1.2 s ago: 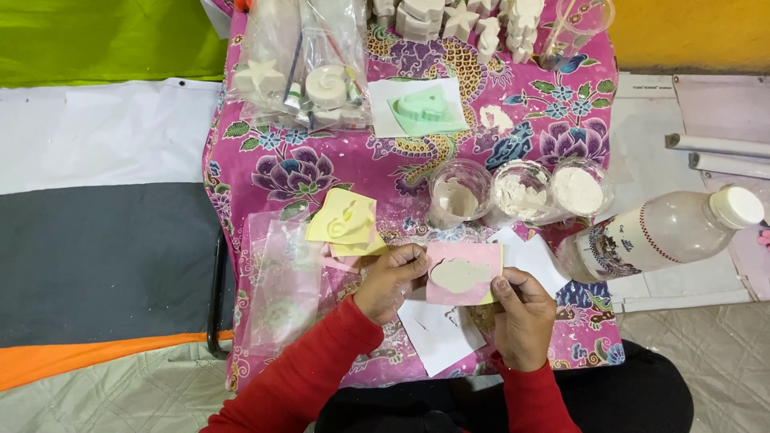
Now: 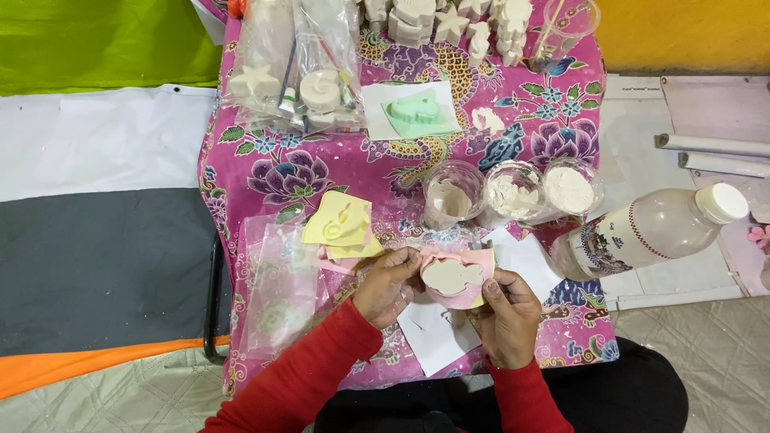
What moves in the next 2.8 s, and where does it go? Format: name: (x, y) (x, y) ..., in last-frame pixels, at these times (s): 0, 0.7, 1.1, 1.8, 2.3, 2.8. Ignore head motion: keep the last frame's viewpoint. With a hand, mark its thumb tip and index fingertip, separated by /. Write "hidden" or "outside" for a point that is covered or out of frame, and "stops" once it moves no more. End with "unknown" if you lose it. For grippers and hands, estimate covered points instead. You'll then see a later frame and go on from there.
white plaster figure: (451, 277) (450, 280) (452, 282) (474, 276) (483, 278) (487, 278)
left hand: (421, 257)/(425, 263) (421, 254)/(431, 258) (425, 259)/(435, 256) (435, 271)/(445, 268) (428, 265)/(440, 259) (424, 261)/(435, 264)
right hand: (489, 283)/(488, 271) (479, 283)/(477, 275) (484, 285)/(483, 264) (469, 290)/(494, 266) (491, 287)/(512, 263) (497, 287)/(519, 265)

